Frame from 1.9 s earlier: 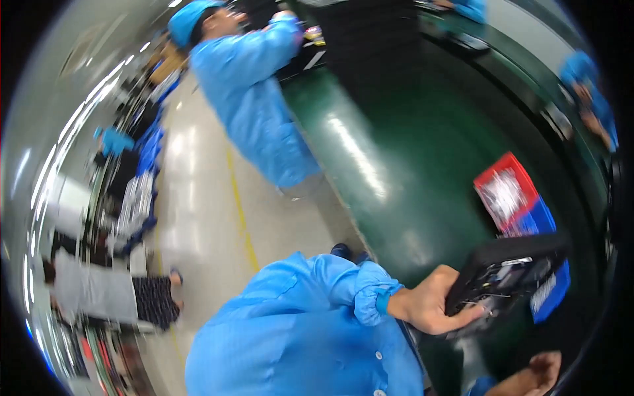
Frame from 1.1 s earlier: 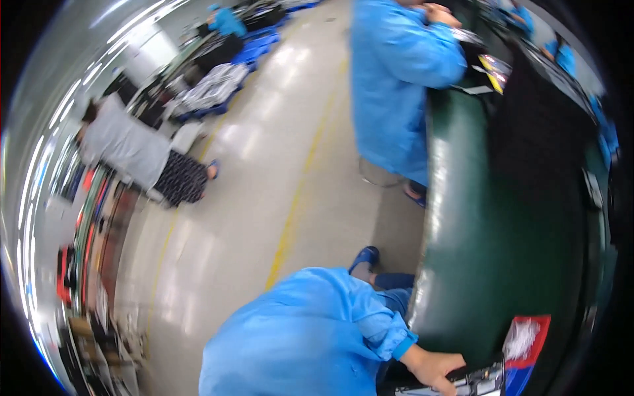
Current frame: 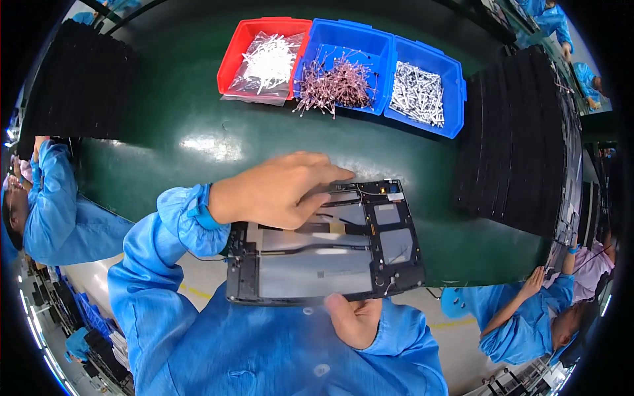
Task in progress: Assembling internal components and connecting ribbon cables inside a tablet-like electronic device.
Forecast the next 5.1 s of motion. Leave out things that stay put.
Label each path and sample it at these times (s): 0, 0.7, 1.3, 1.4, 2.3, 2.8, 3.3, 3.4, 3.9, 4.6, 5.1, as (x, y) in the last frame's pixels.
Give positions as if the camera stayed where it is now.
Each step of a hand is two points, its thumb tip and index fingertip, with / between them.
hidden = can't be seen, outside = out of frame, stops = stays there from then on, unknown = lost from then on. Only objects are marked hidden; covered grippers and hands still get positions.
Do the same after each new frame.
open tablet on black foam tray: (325, 243) (355, 243) (574, 172) (577, 175) (564, 192) (487, 305) (179, 250) (147, 230) (103, 90) (90, 90) (66, 81)
stack of tablets on black trays: (515, 148) (515, 148) (515, 148) (515, 148) (518, 172) (434, 273) (218, 241) (185, 222) (139, 93) (126, 86) (110, 78)
open tablet on cream-edged foam tray: hidden hidden hidden hidden (494, 51) (494, 51) (494, 51) (494, 51) (494, 51) (494, 51) (466, 44)
left hand: (321, 197)/(345, 175) (320, 194)/(347, 176) (560, 220)/(557, 121) (576, 201)/(558, 122) (463, 216)/(446, 177) (365, 329)/(362, 286) (224, 302)/(224, 277) (192, 292)/(194, 270) (107, 152)/(119, 135) (111, 151)/(115, 145) (218, 153)/(211, 140)
right hand: (326, 300)/(334, 267) (335, 290)/(339, 258) (608, 200)/(602, 170) (602, 174)/(595, 152) (537, 203)/(506, 183) (464, 234)/(437, 206) (300, 254)/(292, 212) (259, 227)/(254, 193) (157, 140)/(181, 113) (163, 183)/(156, 139) (503, 71)/(498, 74)

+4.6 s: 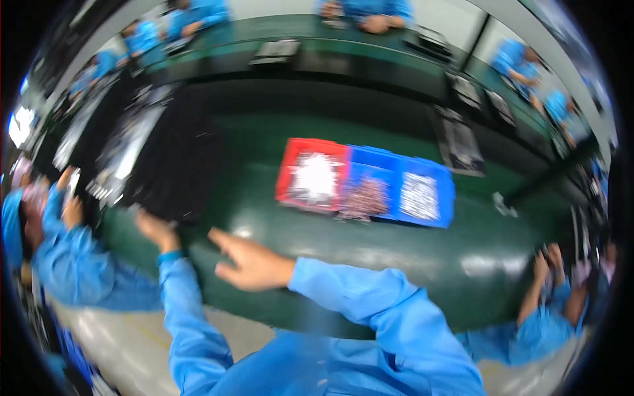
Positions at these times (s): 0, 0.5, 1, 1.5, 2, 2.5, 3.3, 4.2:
open tablet on cream-edged foam tray: (459, 141) (454, 141) (457, 148) (468, 251) (385, 299) (388, 304) stops
thin pink wire piece: hidden hidden hidden (372, 219) (369, 267) (375, 305) (371, 293) (357, 279)
left hand: (142, 213)/(145, 208) (293, 248)/(292, 238) (357, 233)/(364, 224) (365, 225)/(371, 218) (361, 266)/(364, 260) (371, 304)/(372, 300) (357, 293)/(364, 289) (349, 278)/(347, 277)
right hand: (222, 263)/(216, 223) (482, 159)/(479, 161) (486, 168)/(477, 177) (489, 289)/(473, 288) (404, 352)/(400, 345) (418, 293)/(429, 275) (377, 297)/(380, 292) (367, 284)/(369, 280)

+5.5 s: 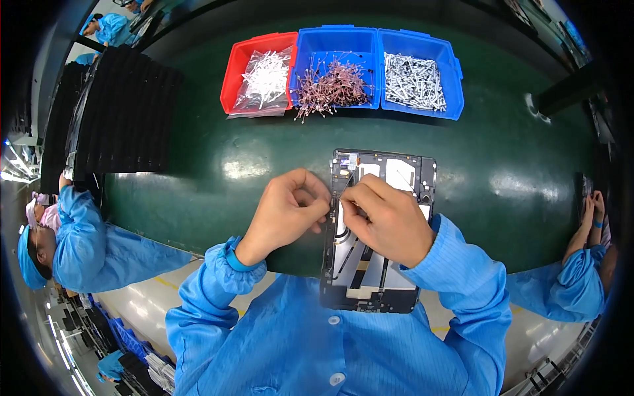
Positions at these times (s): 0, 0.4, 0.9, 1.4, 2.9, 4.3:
open tablet on cream-edged foam tray: (377, 233) (377, 233) (377, 233) (377, 233) (377, 233) (340, 176)
small white button strip: hidden hidden (405, 92) (406, 103) (406, 215) (374, 287)
left hand: (326, 200)/(323, 197) (334, 195)/(327, 192) (329, 190)/(323, 187) (329, 179)/(327, 175) (323, 219)/(311, 194) (340, 225)/(329, 193)
right hand: (351, 208)/(351, 201) (356, 204)/(359, 199) (413, 90)/(415, 88) (407, 108)/(412, 103) (406, 214)/(409, 212) (386, 290)/(393, 282)

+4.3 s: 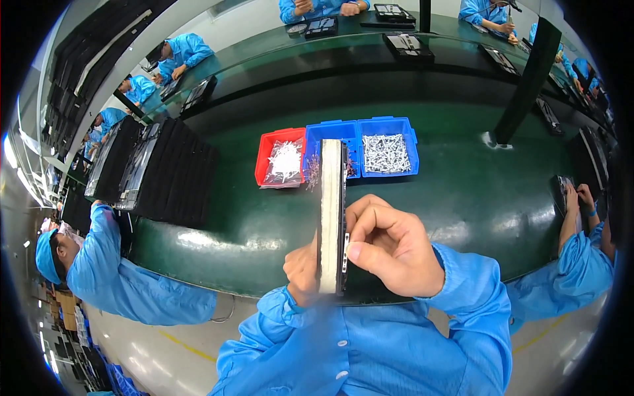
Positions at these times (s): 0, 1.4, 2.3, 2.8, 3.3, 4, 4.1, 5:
open tablet on cream-edged foam tray: (334, 218) (344, 224) (366, 263) (343, 270) (364, 269) (458, 183) (459, 182) (456, 171)
small white button strip: (346, 252) (360, 261) hidden hidden hidden hidden hidden hidden
left hand: (337, 252)/(326, 224) (342, 250)/(332, 234) (356, 252)/(365, 229) (345, 237)/(355, 225) (353, 241)/(360, 224) (450, 241)/(436, 202) (454, 239)/(437, 200) (421, 218)/(420, 205)
right hand: (352, 252)/(356, 251) (361, 251)/(360, 233) (401, 275)/(387, 249) (365, 290)/(347, 291) (389, 287)/(379, 280) (480, 175)/(482, 167) (479, 172)/(482, 164) (525, 116)/(520, 117)

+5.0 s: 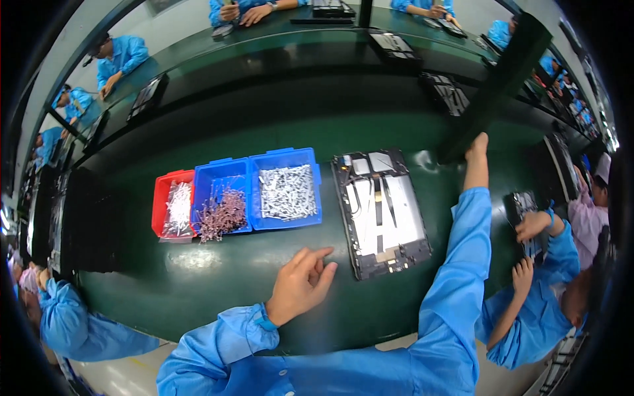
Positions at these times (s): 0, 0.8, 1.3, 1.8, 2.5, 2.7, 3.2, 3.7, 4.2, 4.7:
open tablet on black foam tray: (448, 96) (499, 172) (382, 305) (267, 317) (282, 318) (288, 319) stops
thin pink wire piece: hidden hidden (234, 200) (202, 258) (258, 312) (246, 310) (241, 312) (244, 297) stops
left hand: (332, 266)/(331, 251) (224, 236)/(221, 228) (229, 205)/(227, 203) (198, 266)/(200, 261) (257, 315)/(255, 310) (240, 311)/(240, 306) (236, 311)/(231, 309) (237, 298)/(239, 287) (241, 297)/(240, 295) (240, 298)/(238, 296)
right hand: (478, 122)/(473, 123) (496, 178)/(487, 192) (413, 361)/(425, 341) outside/(287, 395) (302, 273)/(306, 249) (255, 328)/(251, 306) (250, 318)/(247, 313) (258, 302)/(255, 297) stops

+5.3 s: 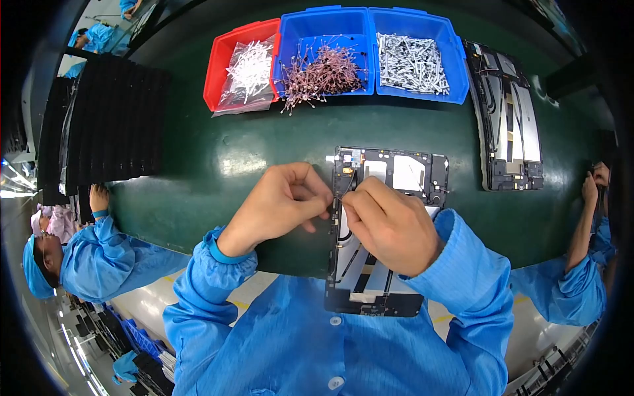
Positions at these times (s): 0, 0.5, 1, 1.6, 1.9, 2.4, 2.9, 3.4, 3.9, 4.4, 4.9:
open tablet on black foam tray: (384, 233) (384, 233) (384, 233) (384, 233) (384, 233) (384, 233) (384, 233) (384, 233) (370, 241) (326, 169) (321, 163)
small white button strip: hidden hidden (412, 72) (416, 77) (364, 186) (350, 203) (346, 213) (425, 225) (418, 231) (340, 345) (340, 319)
left hand: (325, 201)/(323, 199) (329, 201)/(324, 195) (339, 195)/(330, 190) (318, 177)/(315, 176) (350, 185)/(348, 174) (333, 227)/(352, 219) (331, 200)/(336, 205) (271, 148)/(268, 135) (364, 251)/(371, 229) (323, 221)/(295, 194) (326, 219)/(297, 184)
right hand: (357, 211)/(356, 205) (363, 208)/(366, 204) (416, 76)/(421, 71) (427, 71)/(427, 66) (376, 186)/(377, 179) (359, 197)/(357, 205) (361, 222)/(364, 210) (426, 221)/(429, 217) (423, 234)/(426, 229) (361, 349)/(370, 337) (353, 322)/(361, 311)

